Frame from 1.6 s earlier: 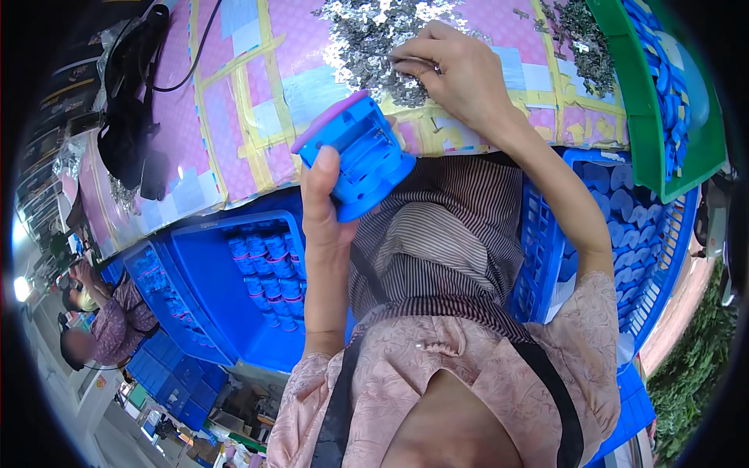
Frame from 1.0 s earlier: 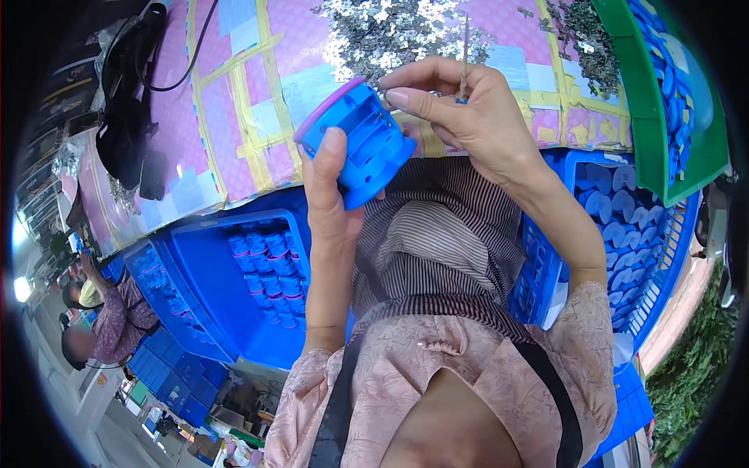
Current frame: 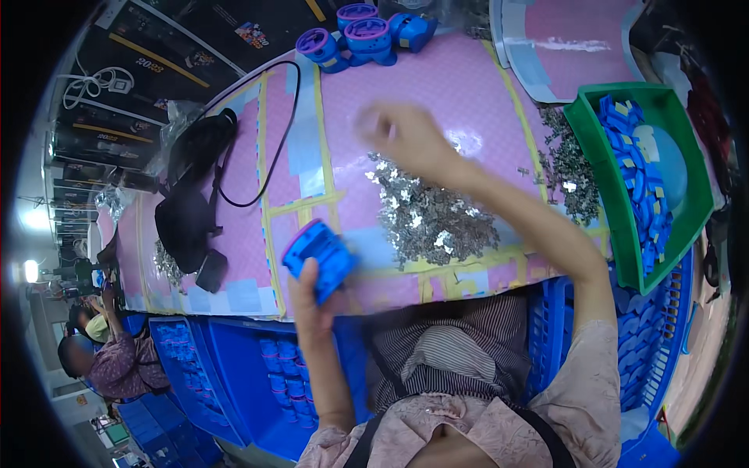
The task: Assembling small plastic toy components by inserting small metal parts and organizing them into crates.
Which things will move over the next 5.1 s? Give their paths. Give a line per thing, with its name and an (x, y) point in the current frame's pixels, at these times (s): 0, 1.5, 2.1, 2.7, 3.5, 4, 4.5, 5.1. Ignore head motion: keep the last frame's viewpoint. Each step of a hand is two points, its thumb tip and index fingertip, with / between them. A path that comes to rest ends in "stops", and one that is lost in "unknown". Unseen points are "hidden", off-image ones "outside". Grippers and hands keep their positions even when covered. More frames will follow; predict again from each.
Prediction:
blue toy housing with pink rim: (320, 260) (293, 252) stops
blue toy housing with pink rim: (370, 42) (394, 302) (403, 287) (400, 283) (386, 274) (418, 298) (416, 304) (396, 280)
thin metal pick tool: hidden (470, 276) (655, 211) (460, 320) (459, 325) (458, 328) (447, 330) (478, 228)
left hand: (302, 258)/(315, 238) (351, 298)/(434, 279) (387, 292)/(415, 264) (397, 277)/(410, 263) (389, 275)/(373, 255) (373, 285)/(398, 265) (350, 285)/(408, 268) (396, 283)/(405, 251)
right hand: (359, 137)/(359, 123) (485, 286)/(450, 278) (629, 179)/(617, 184) (442, 318)/(453, 315) (442, 285)/(438, 274) (429, 348)/(433, 266) (430, 333)/(437, 258) (449, 226)/(448, 215)

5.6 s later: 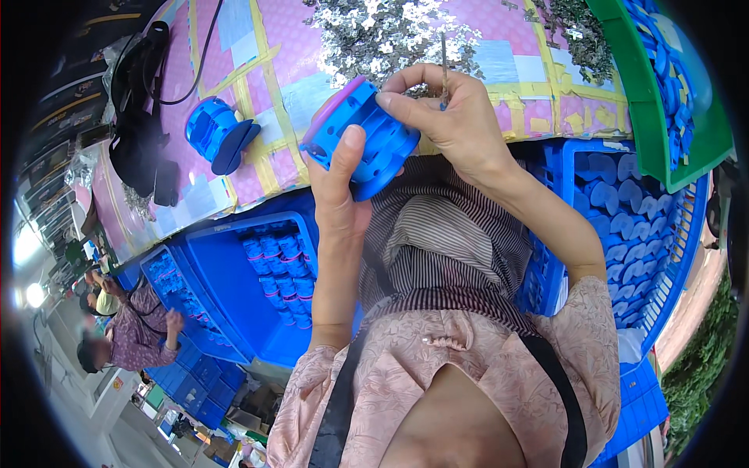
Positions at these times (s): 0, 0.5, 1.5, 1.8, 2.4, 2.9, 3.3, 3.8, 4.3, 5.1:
blue toy housing with pink rim: (220, 135) (220, 135) (220, 135) (220, 135) (221, 141) (327, 322) (324, 320) (322, 316) (299, 343) (299, 343)
blue toy housing with pink rim: (362, 138) (357, 140) (374, 145) (365, 157) (360, 146) (310, 218) (304, 257) (312, 268) (308, 282) (348, 323)
thin metal pick tool: (444, 68) (387, 146) (453, 153) (422, 161) (357, 179) (313, 193) (307, 223) (303, 250) (300, 258) (285, 411)
left hand: (350, 128)/(355, 100) (362, 131)/(341, 99) (389, 144)/(361, 99) (373, 162)/(358, 104) (219, 141)/(216, 143) (330, 320)/(333, 312) (333, 311)/(324, 312) (337, 298)/(327, 291) (317, 298)/(307, 299) (346, 326)/(353, 320)
right hand: (385, 103)/(388, 96) (393, 106)/(392, 92) (421, 122)/(412, 111) (404, 145)/(397, 110) (377, 131)/(401, 130) (309, 210)/(316, 206) (300, 255)/(304, 249) (305, 266)/(310, 256) (302, 281)/(308, 270) (304, 445)/(276, 420)

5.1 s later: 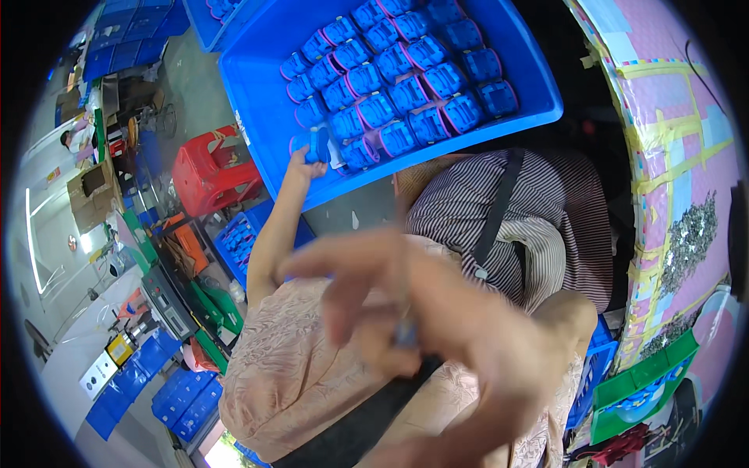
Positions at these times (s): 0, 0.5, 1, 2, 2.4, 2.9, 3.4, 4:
blue toy housing with pink rim: hidden hidden hidden hidden hidden (706, 359) (687, 356) (685, 355)
thin metal pick tool: (403, 287) (415, 421) hidden hidden (717, 306) (698, 303) (672, 298) hidden
left hand: (306, 146)/(317, 151) (303, 137)/(316, 135) (301, 94)/(295, 99) unknown
right hand: (370, 405)/(301, 260) outside (712, 319)/(709, 264) unknown

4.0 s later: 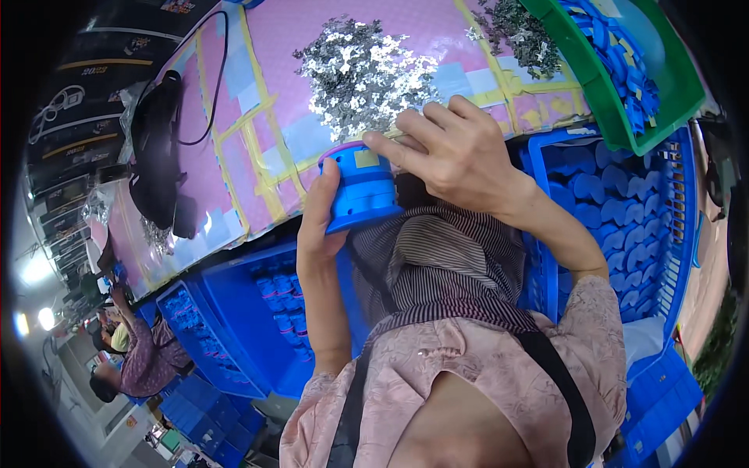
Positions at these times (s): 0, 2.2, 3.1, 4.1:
blue toy housing with pink rim: (359, 187) (353, 160) (365, 187) (328, 173)
thin metal pick tool: hidden hidden (434, 172) (400, 100)
left hand: (321, 161)/(366, 152) (345, 157)/(314, 147) (289, 180)/(354, 152) (316, 170)/(332, 146)
right hand: (408, 150)/(371, 133) (390, 150)/(384, 141) (395, 215)/(383, 117) (378, 104)/(379, 93)

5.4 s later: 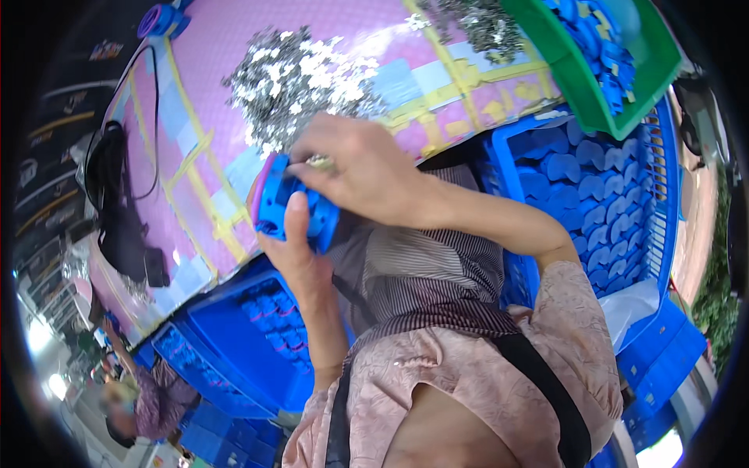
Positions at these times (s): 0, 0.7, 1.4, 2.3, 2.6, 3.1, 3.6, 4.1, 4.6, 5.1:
blue toy housing with pink rim: (295, 205) (298, 199) (284, 216) (187, 228) stops
blue toy housing with pink rim: (163, 21) hidden hidden (166, 13) (188, 214) (268, 242) (313, 221) (303, 176) (260, 203) (260, 204)
thin metal pick tool: hidden (411, 14) (341, 183) hidden hidden hidden hidden (383, 157) (374, 138) (366, 119)
left hand: (297, 197)/(274, 173) (272, 199)/(292, 164) (276, 214)/(274, 177) (172, 245)/(164, 246) (172, 240)/(202, 181) (220, 219)/(294, 179) (243, 194)/(299, 165) (264, 169)/(290, 145) (243, 187)/(255, 172) (217, 214)/(246, 171)
right hand: (303, 168)/(304, 153) (424, 24)/(431, 17) (313, 178)/(299, 176) (163, 29)/(165, 13) (182, 152)/(189, 148) (310, 179)/(246, 176) (332, 228)/(310, 189) (350, 166)/(374, 167) (319, 186)/(318, 178) (324, 168)/(314, 164)

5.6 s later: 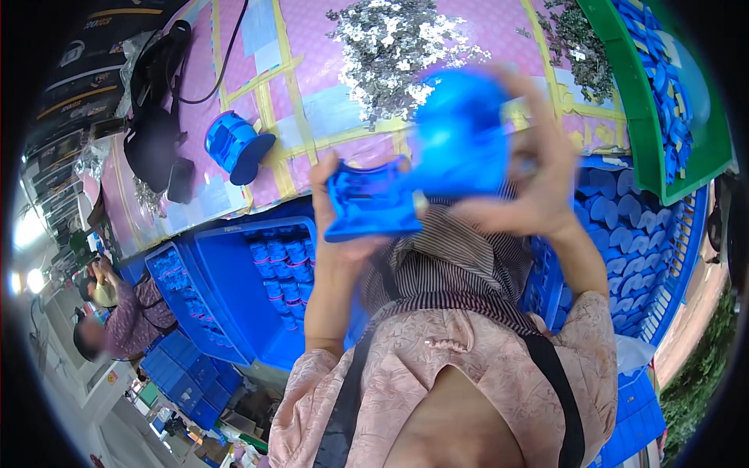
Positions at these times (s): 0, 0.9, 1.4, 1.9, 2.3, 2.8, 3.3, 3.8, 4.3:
blue toy housing with pink rim: (238, 147) (238, 147) (238, 147) (238, 147) (238, 147) (238, 147) (238, 147) (256, 134) (318, 331)
blue toy housing with pink rim: (460, 135) (340, 169) (368, 149) (383, 150) (396, 145) (392, 151) (387, 166) (387, 178) (343, 187)
thin metal pick tool: hidden hidden (450, 79) (498, 43) (526, 25) (474, 150) (452, 132) (396, 141) (345, 153)
left hand: (315, 155)/(384, 140) (311, 164)/(343, 138) (368, 140)/(366, 110) (404, 141)/(369, 111) (400, 134)/(387, 106) (386, 139)/(383, 114) (393, 175)/(378, 119) (234, 153)/(226, 155) (315, 341)/(322, 337)
right hand: (452, 218)/(470, 78) (378, 101)/(379, 92) (398, 114)/(400, 107) (417, 120)/(421, 110) (526, 37)/(526, 29) (445, 135)/(432, 119) (420, 159)/(408, 131) (390, 160)/(391, 147) (337, 176)/(347, 174)

